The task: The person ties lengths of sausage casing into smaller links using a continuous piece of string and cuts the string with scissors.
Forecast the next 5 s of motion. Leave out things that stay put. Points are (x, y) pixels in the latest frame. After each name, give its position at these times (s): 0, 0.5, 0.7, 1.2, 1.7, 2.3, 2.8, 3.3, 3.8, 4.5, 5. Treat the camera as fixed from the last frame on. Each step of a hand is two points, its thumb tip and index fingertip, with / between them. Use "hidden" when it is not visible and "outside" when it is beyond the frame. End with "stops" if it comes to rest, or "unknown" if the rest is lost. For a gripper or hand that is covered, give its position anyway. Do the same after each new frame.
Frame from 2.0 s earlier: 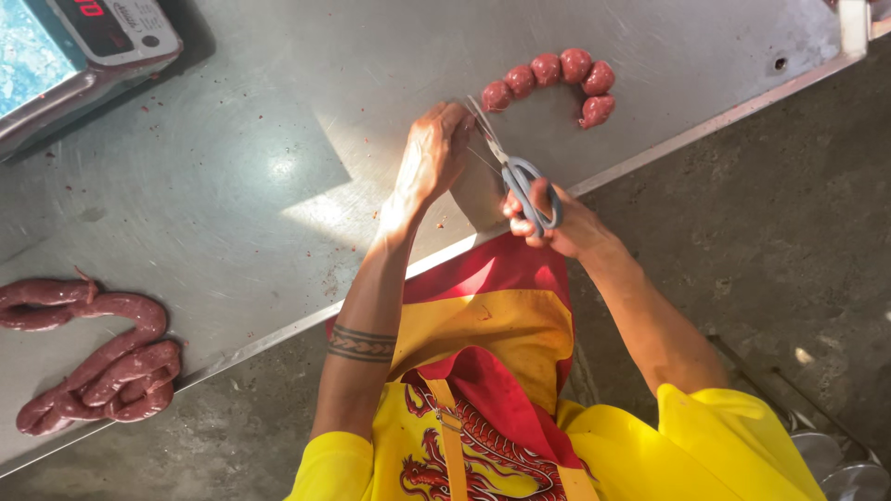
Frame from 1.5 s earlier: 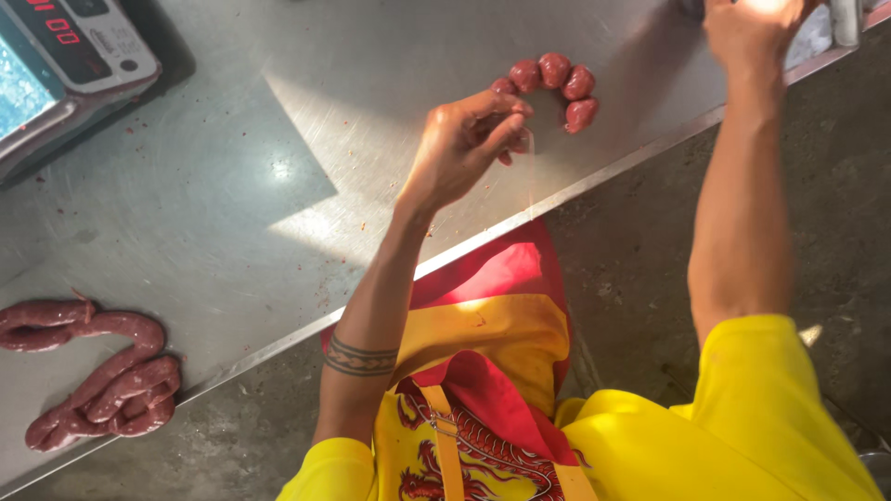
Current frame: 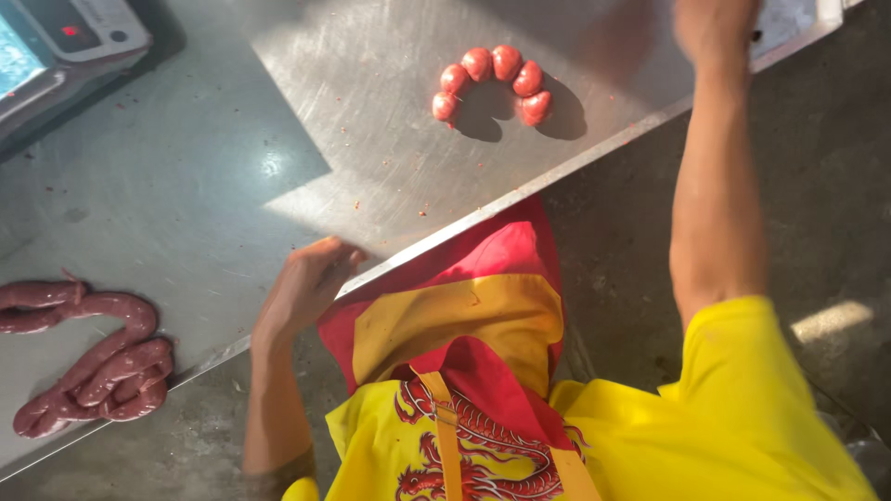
gray-handled scissors: hidden (593, 28) (405, 328) (409, 351) (568, 237) (605, 52) stops
short chain of round sausage links: (494, 63) (494, 63) (494, 63) (494, 63) (494, 63) (488, 47) (456, 84) (466, 88) (466, 88) (475, 85) (477, 87)
white tying string: (433, 240) (361, 267) (367, 264) hidden hidden (558, 128) (483, 207) (538, 224) (465, 234) (450, 127) (452, 129)
left hand: (357, 257)/(362, 258) (316, 290)/(314, 285) (320, 284)/(316, 284) (246, 286)/(244, 282) (465, 58)/(447, 21) (522, 105)/(511, 66) (463, 153)/(482, 129) (445, 203)/(458, 218) (464, 192)/(480, 189) (465, 160)/(461, 141) (470, 161)/(468, 151)

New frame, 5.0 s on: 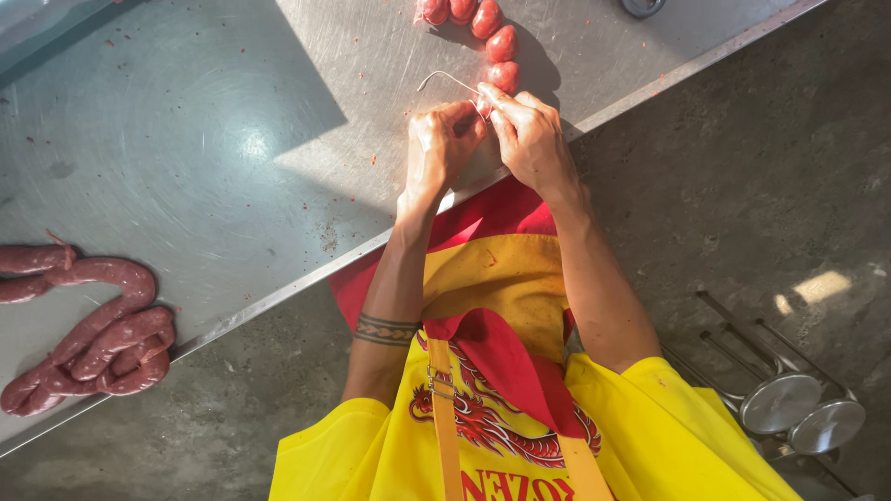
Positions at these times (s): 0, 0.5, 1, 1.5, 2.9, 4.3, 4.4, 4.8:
short chain of round sausage links: (496, 35) (498, 34) (513, 58) (480, 49) (464, 51) (474, 55) (474, 55) (476, 44)
white tying string: (464, 85) (503, 142) (543, 151) (530, 151) (453, 139) (475, 192) (478, 183) (462, 112)
left hand: (482, 121)/(479, 110) (476, 108)/(469, 108) (478, 125)/(474, 129) (446, 114)/(439, 120) (436, 126)/(431, 108) (455, 163)/(472, 148) (472, 187)/(492, 182) (475, 121)/(468, 109)
right hand: (496, 111)/(482, 85) (530, 175)/(532, 140) (596, 177)/(588, 183) (609, 167)/(600, 173) (471, 146)/(478, 105) (511, 217)/(499, 210) (500, 149)/(495, 124) (482, 116)/(467, 86)

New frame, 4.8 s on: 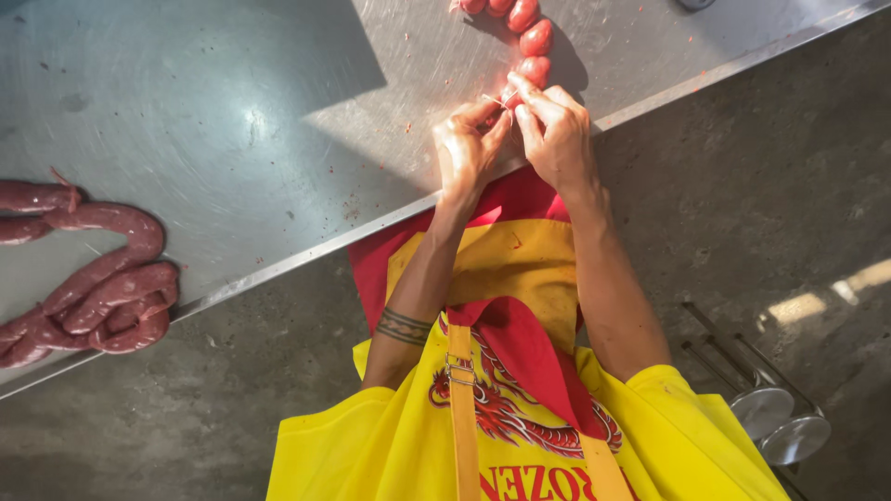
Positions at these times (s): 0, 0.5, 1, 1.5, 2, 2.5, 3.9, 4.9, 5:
short chain of round sausage links: (532, 33) (528, 34) (522, 55) (514, 62) (512, 63) (525, 59) (533, 70) (530, 56) (529, 58)
white tying string: (498, 103) (528, 141) (557, 178) (548, 152) (503, 152) (497, 127) (540, 175) (495, 132) (494, 136)
left hand: (507, 114)/(502, 101) (508, 109)/(498, 112) (492, 119)/(486, 119) (480, 142)/(476, 141) (483, 166)/(490, 143) (508, 130)/(503, 129) (511, 134)/(502, 131) (501, 180)/(512, 171) (482, 147)/(486, 120)
right hand: (521, 108)/(512, 75) (519, 104)/(510, 79) (627, 222)/(611, 216) (595, 199)/(583, 203) (527, 137)/(529, 98) (508, 133)/(520, 128) (578, 203)/(569, 193) (542, 133)/(548, 105) (526, 119)/(543, 64)

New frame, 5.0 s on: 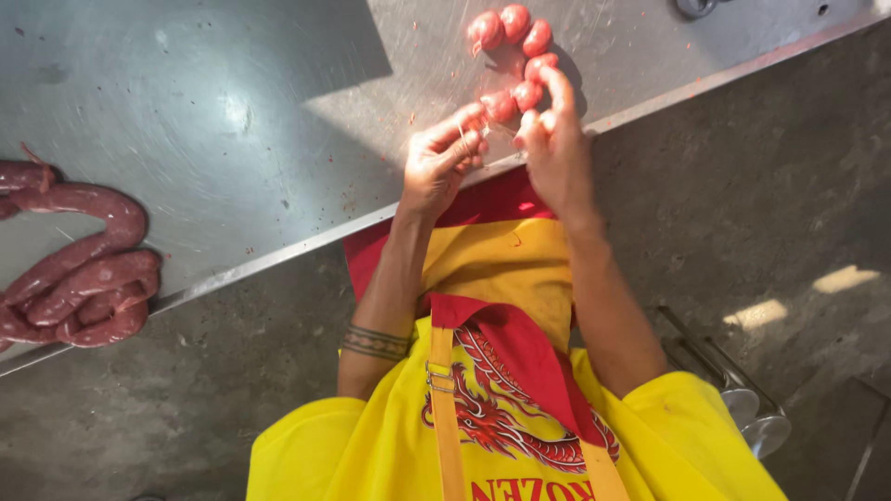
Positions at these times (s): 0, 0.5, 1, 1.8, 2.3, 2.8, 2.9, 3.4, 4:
short chain of round sausage links: (537, 52) (541, 46) (540, 47) (531, 57) (531, 57) (495, 104) (507, 124) (513, 96) (479, 69)
white tying string: (493, 131) (497, 101) (481, 101) (513, 185) (486, 157) (559, 179) (563, 187) (581, 170) hidden
left hand: (480, 141)/(485, 114) (496, 117)/(494, 99) (491, 121)/(486, 120) (436, 134)/(442, 118) (487, 134)/(465, 106) (471, 168)/(465, 172) (484, 162)/(487, 165) (470, 143)/(479, 134) (459, 121)/(448, 120)
right hand: (526, 115)/(546, 59) (510, 112)/(506, 81) (505, 117)/(494, 90) (554, 220)/(542, 211) (507, 185)/(497, 176) (622, 193)/(614, 199) (620, 192)/(616, 196) (614, 203)/(609, 205) (474, 132)/(459, 100)

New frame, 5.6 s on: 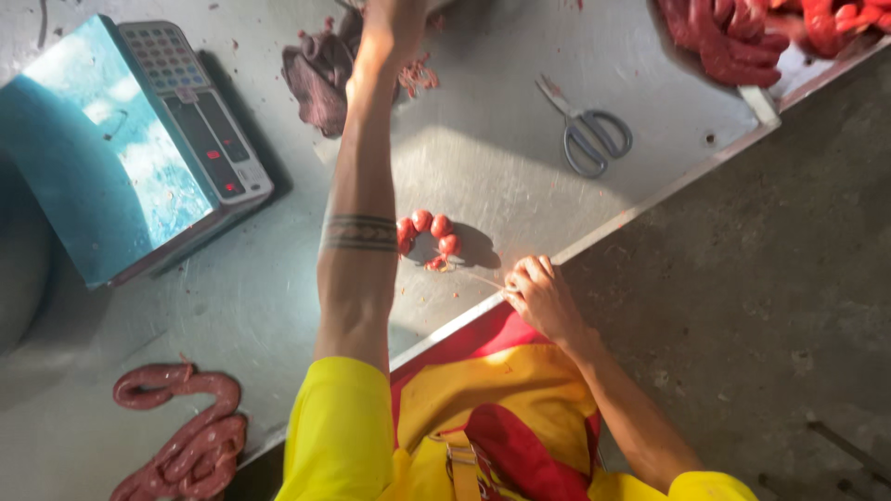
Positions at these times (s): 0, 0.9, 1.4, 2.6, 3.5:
gray-handled scissors: (585, 129) (585, 129) (585, 129) (574, 106) (428, 321)
short chain of round sausage links: (440, 227) (435, 206) (430, 217) (420, 225) (418, 250)
white tying string: (479, 277) (499, 268) (486, 274) (463, 274) (463, 274)
right hand: (505, 293)/(508, 285) (563, 276)/(552, 266) (570, 285)/(554, 269) (599, 101)/(619, 71) (464, 320)/(469, 329)

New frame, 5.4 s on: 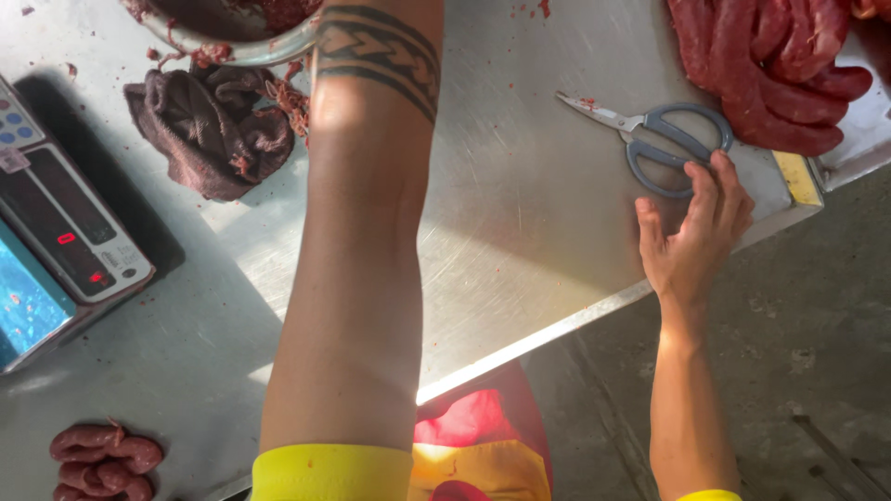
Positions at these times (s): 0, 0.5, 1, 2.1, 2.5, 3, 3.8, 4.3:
short chain of round sausage links: hidden (336, 364) (336, 364) (332, 330) (318, 432) stops
long coiled raw sausage: (103, 466) (103, 466) (103, 466) (162, 496) (175, 481) (127, 495) outside (146, 499)
right hand: (638, 201)/(687, 170) (680, 200)/(713, 171) (447, 239)/(452, 225) (392, 237)/(393, 198) (282, 216)/(273, 207) (274, 212)/(312, 199) (331, 242)/(313, 226) (362, 306)/(370, 294)

